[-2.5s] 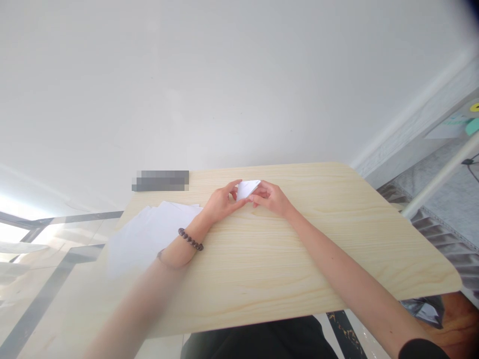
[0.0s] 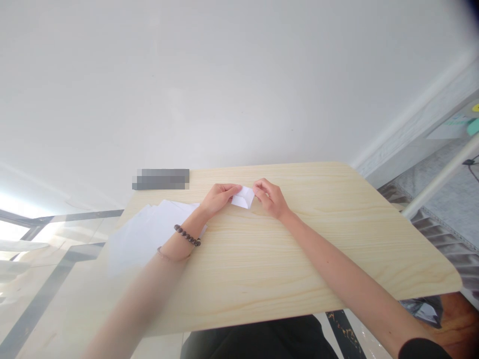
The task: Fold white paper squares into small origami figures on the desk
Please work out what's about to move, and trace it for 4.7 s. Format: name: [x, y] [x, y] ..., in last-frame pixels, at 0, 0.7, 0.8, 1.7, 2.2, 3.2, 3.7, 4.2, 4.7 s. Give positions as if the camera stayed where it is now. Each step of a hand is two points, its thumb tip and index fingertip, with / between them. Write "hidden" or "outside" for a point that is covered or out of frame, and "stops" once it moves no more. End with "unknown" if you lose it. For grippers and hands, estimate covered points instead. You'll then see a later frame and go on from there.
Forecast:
folded white origami paper: [243, 197] [246, 189] [246, 190] [245, 188] [242, 197] [245, 190] stops
left hand: [242, 187]/[246, 194] [244, 190]/[249, 190] [244, 190]/[248, 193] [241, 187]/[245, 196] [241, 187]/[243, 188] [242, 187]/[245, 198] [248, 196]/[246, 197] stops

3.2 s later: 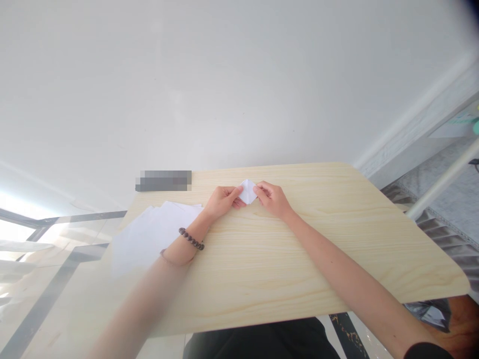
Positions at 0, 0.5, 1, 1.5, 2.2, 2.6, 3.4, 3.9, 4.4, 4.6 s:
left hand: [244, 189]/[248, 199] [251, 197]/[248, 198] [250, 200]/[247, 201] [250, 200]/[247, 201] [251, 200]/[247, 201] [250, 198]/[247, 199] [242, 185]/[248, 199] [245, 192]/[246, 201] [248, 193]/[247, 197] [248, 195]/[247, 197]

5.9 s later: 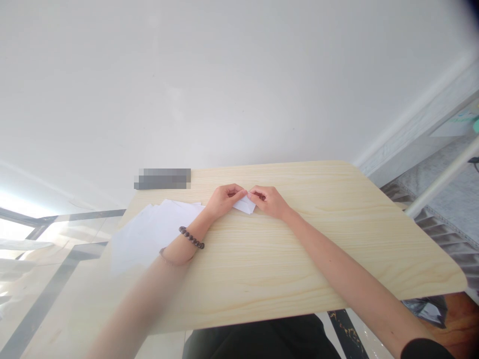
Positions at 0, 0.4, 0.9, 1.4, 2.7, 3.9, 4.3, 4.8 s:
folded white origami paper: [245, 203] [248, 198] [249, 195] [245, 194] [246, 193] [247, 198] [248, 192] [248, 190]
left hand: [247, 192]/[246, 197] [245, 189]/[248, 189] [247, 192]/[247, 194] [249, 198]/[245, 198] [248, 195]/[245, 202] [245, 192]/[246, 185] [249, 205]/[249, 183] [243, 198]/[246, 183]
right hand: [251, 196]/[252, 202] [253, 191]/[254, 198] [254, 189]/[253, 195] [252, 192]/[253, 197] [254, 189]/[254, 196] [252, 191]/[252, 198] [256, 186]/[255, 194] [255, 189]/[254, 184]

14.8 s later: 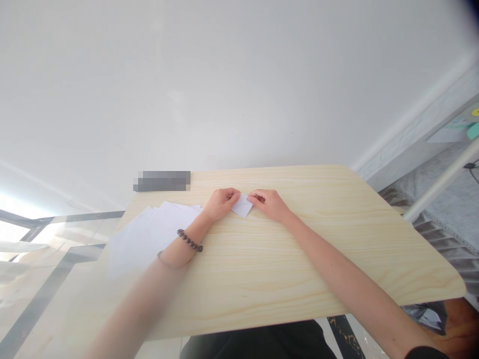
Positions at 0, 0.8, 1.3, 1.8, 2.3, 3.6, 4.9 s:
folded white origami paper: [242, 205] [244, 198] [242, 194] [243, 192] [245, 192] stops
left hand: [241, 195]/[242, 201] [240, 192]/[242, 200] [242, 192]/[240, 191] [246, 199]/[242, 197] [242, 195]/[244, 196] [240, 194]/[241, 192] [242, 196]/[246, 194]
right hand: [250, 199]/[248, 203] [254, 194]/[251, 196] [252, 199]/[253, 202] [254, 197]/[252, 199] [254, 198]/[252, 194] [255, 196]/[256, 195] [251, 195]/[250, 200]

